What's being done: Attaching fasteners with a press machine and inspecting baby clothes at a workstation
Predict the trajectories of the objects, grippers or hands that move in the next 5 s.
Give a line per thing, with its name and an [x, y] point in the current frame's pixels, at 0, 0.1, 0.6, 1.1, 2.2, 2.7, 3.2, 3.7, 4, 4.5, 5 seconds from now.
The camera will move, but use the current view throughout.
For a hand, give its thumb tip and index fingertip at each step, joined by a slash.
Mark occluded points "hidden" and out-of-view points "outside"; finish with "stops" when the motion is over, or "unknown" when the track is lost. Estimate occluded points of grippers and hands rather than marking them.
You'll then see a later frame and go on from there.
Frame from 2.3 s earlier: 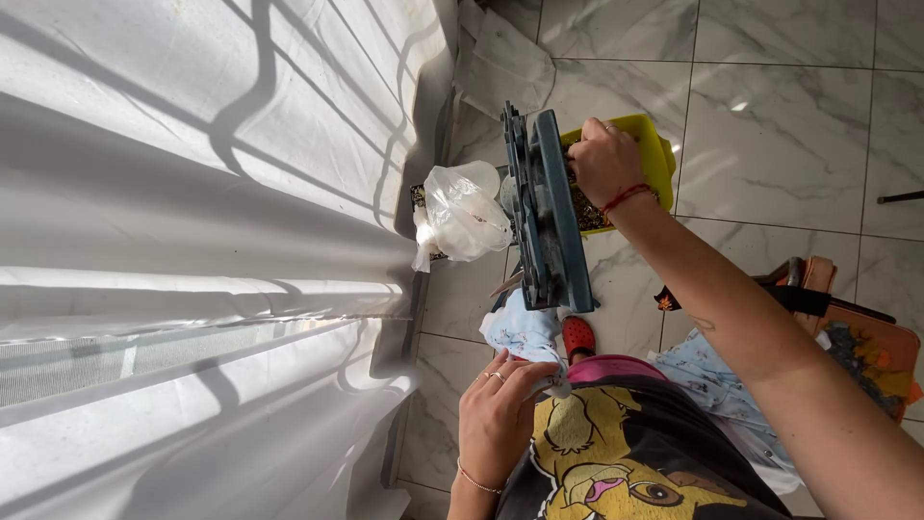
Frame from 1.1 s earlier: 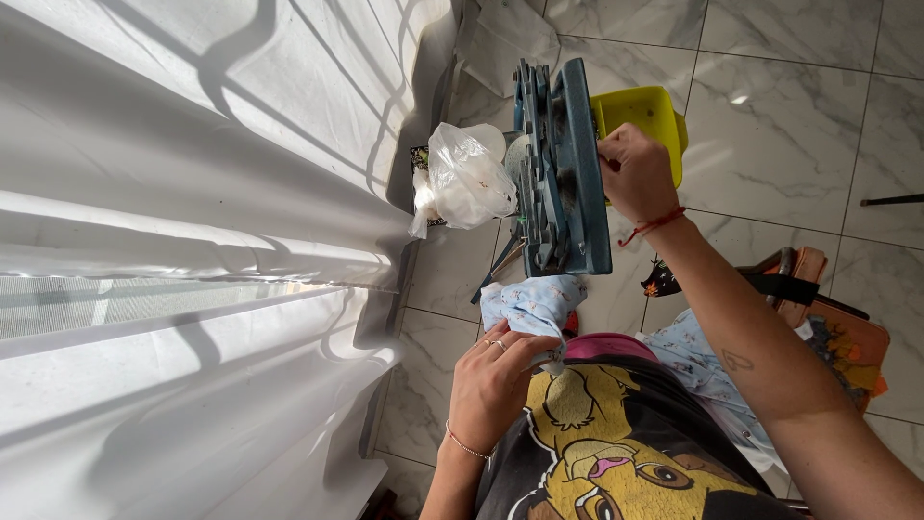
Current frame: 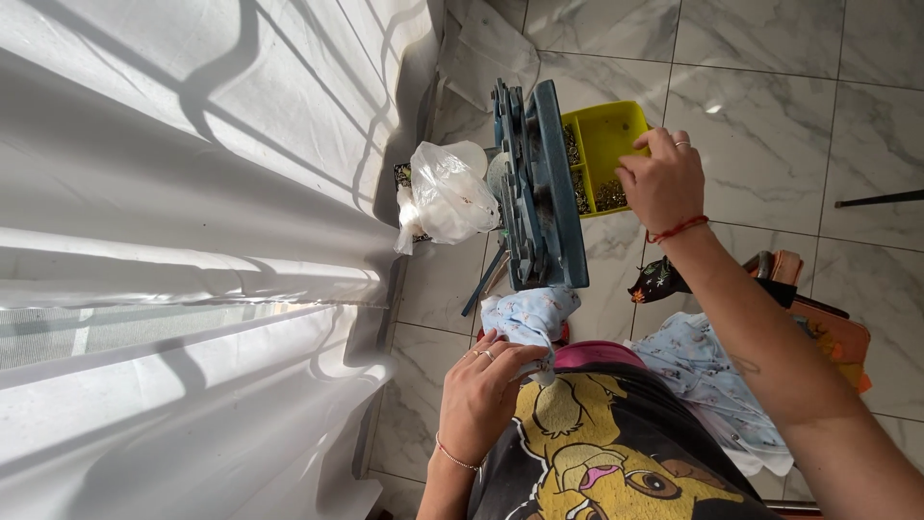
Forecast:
light blue printed baby garment: [528, 318] [526, 318] [533, 321] [527, 321] [523, 320] [528, 339] [548, 326] [608, 327] [617, 318] [622, 326] [607, 347]
left hand: [526, 362]/[541, 354] [522, 361]/[539, 354] [521, 362]/[538, 357] [519, 361]/[535, 356] [497, 357]/[531, 364] [478, 363]/[500, 369] [424, 367]/[441, 377] [611, 347]/[612, 318] [637, 343]/[625, 314] [637, 351]/[637, 342] [620, 356]/[632, 363]
right hand: [620, 166]/[622, 160] [619, 168]/[631, 171] [618, 168]/[627, 170] [609, 177]/[610, 173] [560, 301]/[544, 313] [596, 361]/[620, 337] [666, 312]/[656, 312] [693, 329]/[687, 346] [713, 330]/[700, 351] [720, 317]/[682, 338] [680, 336]/[661, 359]

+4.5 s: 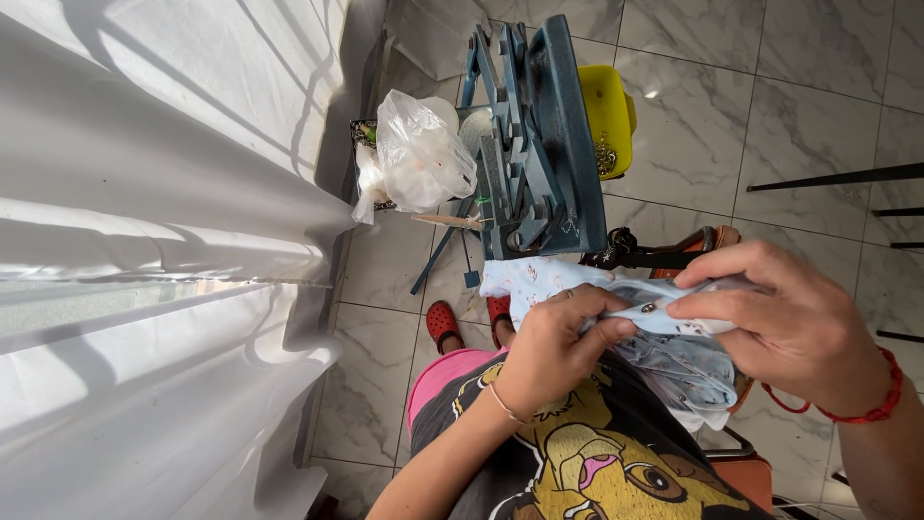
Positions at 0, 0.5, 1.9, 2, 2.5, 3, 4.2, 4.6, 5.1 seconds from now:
light blue printed baby garment: [614, 300] [599, 323] [608, 314] [609, 318] [594, 328] [592, 340] [511, 289] [487, 263] [460, 238]
left hand: [628, 325]/[625, 317] [607, 331]/[617, 338] [622, 330]/[635, 328] [619, 329]/[629, 334] [610, 350]/[600, 329] [637, 386]/[628, 341] [516, 285]/[511, 284] [486, 250]/[487, 254] [493, 252]/[485, 256]
right hand: [714, 289]/[680, 311] [687, 309]/[664, 333] [712, 345]/[701, 358] [714, 344]/[706, 358] [706, 340]/[703, 342] [681, 354]/[705, 335] [545, 283]/[545, 293] [513, 233]/[521, 243] [522, 274]/[532, 256]

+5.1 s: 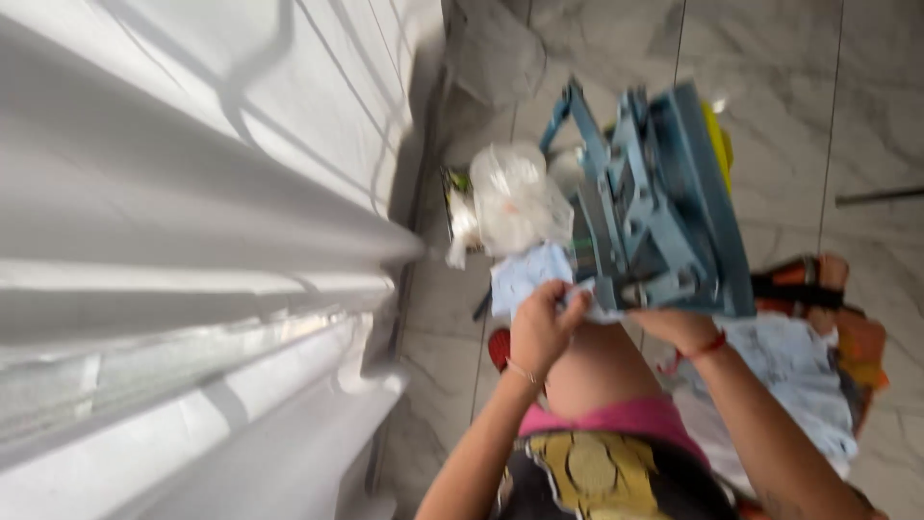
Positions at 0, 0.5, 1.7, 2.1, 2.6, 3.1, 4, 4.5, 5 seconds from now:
light blue printed baby garment: [541, 277] [526, 306] [668, 340] [635, 322] [630, 336] [605, 338] [593, 342] [593, 333] [585, 341]
left hand: [586, 297]/[576, 300] [581, 296]/[575, 301] [668, 349]/[668, 346] [667, 347]/[644, 348] [664, 360]/[644, 363] [654, 376]/[627, 379] [636, 372]/[610, 369] [637, 365]/[613, 365] [630, 371]/[608, 370]
right hand: [601, 309]/[610, 291] [616, 336]/[620, 294] [676, 338]/[685, 334] [672, 342]/[660, 335] [643, 176]/[654, 181] [648, 127]/[654, 140] [604, 292]/[596, 288] [664, 183]/[667, 183] [669, 170]/[675, 182]

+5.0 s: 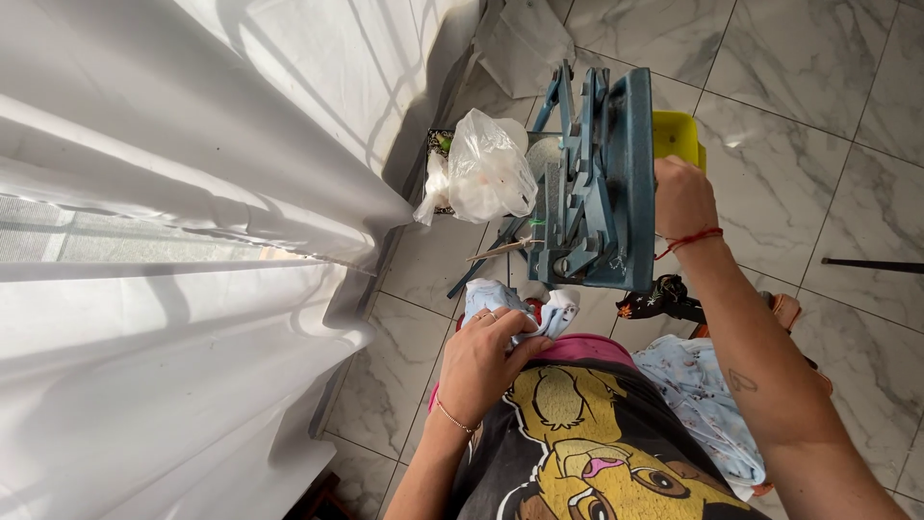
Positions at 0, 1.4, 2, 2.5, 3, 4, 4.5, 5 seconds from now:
light blue printed baby garment: [515, 308] [557, 338] [560, 372] [558, 374] [558, 371] [537, 354] [533, 358] [531, 359]
left hand: [549, 342]/[530, 338] [497, 372]/[501, 327] [537, 398]/[546, 401] [548, 401]/[511, 403] [521, 388]/[515, 404] [524, 401]/[497, 389] [463, 406]/[439, 396] [481, 480]/[463, 466]
right hand: [648, 176]/[651, 188] [677, 383]/[677, 345] [611, 403]/[639, 442] [627, 434]/[629, 437] [631, 438]/[649, 440] [557, 416]/[533, 401] [558, 416]/[540, 404] [562, 414]/[542, 402]

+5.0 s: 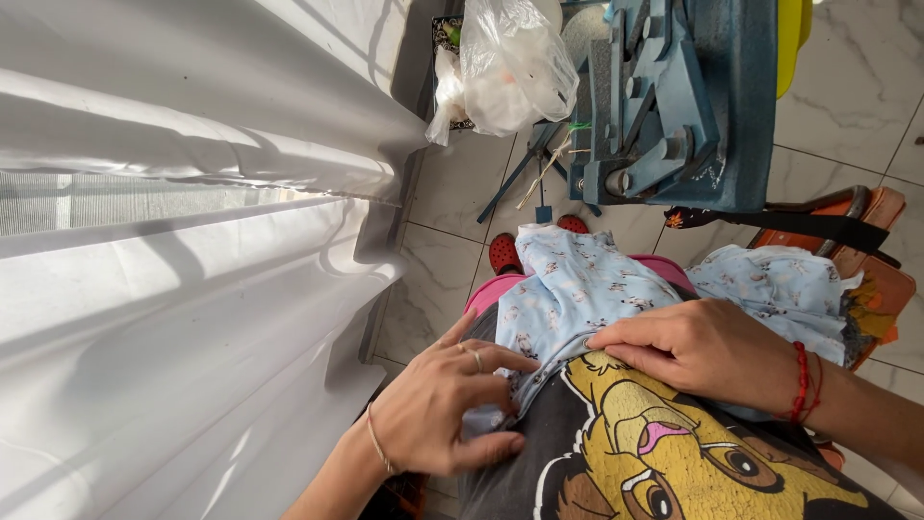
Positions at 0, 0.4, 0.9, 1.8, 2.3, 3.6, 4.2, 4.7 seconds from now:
light blue printed baby garment: [575, 300] [584, 286] [582, 282] [596, 305] [593, 243] [593, 229] [557, 246] [635, 241]
left hand: [523, 444]/[503, 423] [577, 335]/[554, 324] [566, 339]/[561, 337] [573, 295]/[569, 283] [583, 216]/[578, 212] [573, 187]/[574, 193] [571, 322]/[563, 302] [681, 308]/[623, 284]
right hand: [613, 358]/[589, 345] [612, 357]/[588, 346] [616, 353]/[594, 340] [601, 286]/[596, 285] [610, 206]/[606, 219] [595, 151]/[605, 138] [592, 272]/[583, 273] [667, 288]/[650, 286]

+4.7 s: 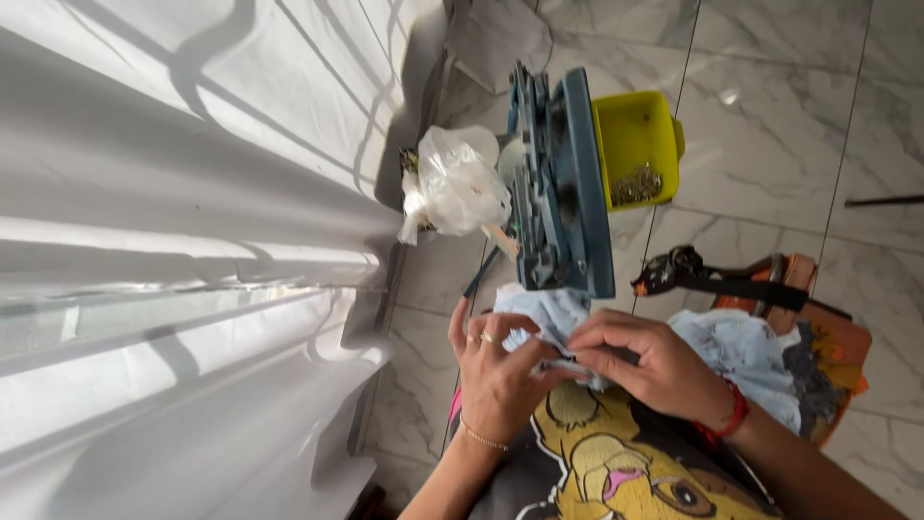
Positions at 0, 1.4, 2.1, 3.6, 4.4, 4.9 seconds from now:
light blue printed baby garment: [552, 321] [545, 322] [540, 319] [537, 323] [522, 324] [512, 320]
left hand: [591, 374]/[548, 356] [558, 362]/[548, 358] [549, 353]/[543, 348] [555, 360]/[540, 354] [539, 358]/[526, 349] [518, 349]/[513, 344]
right hand: [579, 357]/[569, 357] [571, 123]/[596, 145] [558, 250]/[553, 251] [625, 180]/[624, 172] [537, 265]/[542, 234] [571, 323]/[577, 261]

